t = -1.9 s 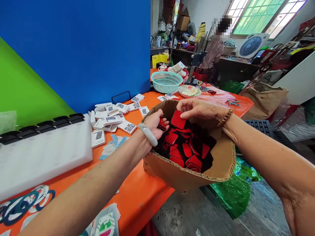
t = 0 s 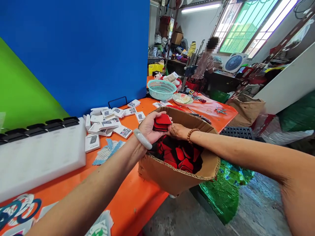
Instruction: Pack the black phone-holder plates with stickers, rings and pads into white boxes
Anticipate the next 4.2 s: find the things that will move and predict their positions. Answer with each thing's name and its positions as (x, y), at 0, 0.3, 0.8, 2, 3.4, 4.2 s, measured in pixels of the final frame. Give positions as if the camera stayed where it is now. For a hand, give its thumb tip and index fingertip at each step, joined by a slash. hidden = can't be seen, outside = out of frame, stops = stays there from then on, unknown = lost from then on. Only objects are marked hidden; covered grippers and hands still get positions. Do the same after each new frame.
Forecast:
stack of red pads: (162, 123) (161, 122) (141, 180) hidden outside outside
left hand: (162, 115)/(165, 112) (161, 114)/(164, 112) (138, 155)/(147, 160) unknown
right hand: (167, 134)/(167, 134) (172, 131)/(169, 130) unknown

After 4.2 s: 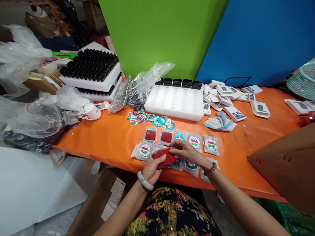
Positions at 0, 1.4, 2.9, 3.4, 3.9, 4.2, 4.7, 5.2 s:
stack of red pads: (162, 158) (177, 164) (193, 168) (193, 167) (194, 176) (193, 179) (193, 176) (176, 172)
red square pad: (169, 154) (179, 138) stops
left hand: (168, 154)/(166, 150) (181, 158)/(181, 154) (199, 167)/(195, 160) (199, 163)/(192, 158) (204, 173)/(199, 168) (202, 174)/(198, 172) (200, 176)/(194, 169) (186, 169)/(181, 164)
right hand: (170, 147)/(170, 147) (198, 139)/(199, 139) (219, 141)/(221, 141) (215, 146)/(213, 145) (224, 167)/(222, 165) (218, 165)/(218, 164) (217, 167)/(214, 162) (200, 162)/(201, 160)

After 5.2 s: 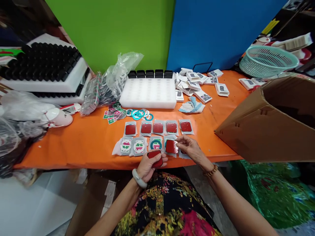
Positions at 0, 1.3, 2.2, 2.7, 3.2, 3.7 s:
stack of red pads: (155, 159) (140, 165) (128, 169) hidden hidden hidden
red square pad: hidden hidden hidden (123, 169) (123, 149) (126, 147)
left hand: (163, 154)/(160, 150) (144, 157)/(146, 157) (131, 159)/(131, 161) (124, 160)/(125, 161) (126, 143)/(124, 143) (128, 143)/(125, 140)
right hand: (175, 145)/(177, 143) (159, 142)/(157, 143) (141, 145)/(143, 145) (139, 144)/(137, 143) (152, 148)/(150, 147) (162, 146)/(160, 144)

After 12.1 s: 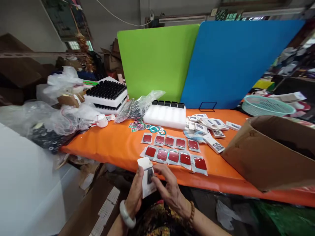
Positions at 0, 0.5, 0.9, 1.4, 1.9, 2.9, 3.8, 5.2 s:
red square pad: (151, 151) (151, 151) (151, 151) (151, 151) (150, 153) (150, 156) (168, 158) hidden
bagged phone-holder plate with stickers: (150, 153) (150, 153) (150, 153) (150, 153) (149, 154) (150, 157) (167, 159) (164, 179)
small white product box: (148, 178) (164, 193) (161, 192) (140, 176) (138, 176) (139, 166) (158, 187) (166, 198)
left hand: (143, 168)/(148, 162) (163, 179)/(167, 175) (158, 175)/(166, 187) (135, 165)/(144, 166) (132, 167)/(140, 166) (132, 156)/(145, 160) (152, 171)/(166, 180) (162, 182)/(173, 190)
right hand: (155, 178)/(152, 167) (162, 173)/(166, 176) (162, 169)/(163, 175) (154, 151)/(154, 147) (151, 153)/(152, 147) (149, 155)/(147, 147) (168, 157)/(169, 151) (167, 181)/(160, 175)

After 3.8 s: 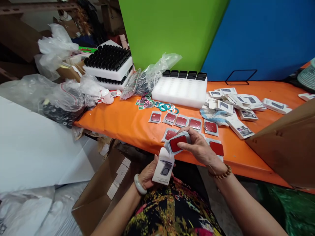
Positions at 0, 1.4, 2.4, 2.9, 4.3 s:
bagged phone-holder plate with stickers: (177, 144) (171, 163) hidden hidden hidden
small white product box: (164, 168) (172, 181) (167, 178) (169, 181) (166, 185)
left hand: (158, 153)/(173, 163) (169, 166)/(180, 173) (163, 171)/(161, 164) (167, 170)/(165, 173) (164, 177)/(162, 177)
right hand: (179, 143)/(180, 134) (174, 165)/(167, 158) (174, 171)/(173, 165) (172, 171)/(176, 176) (168, 176)/(165, 177)

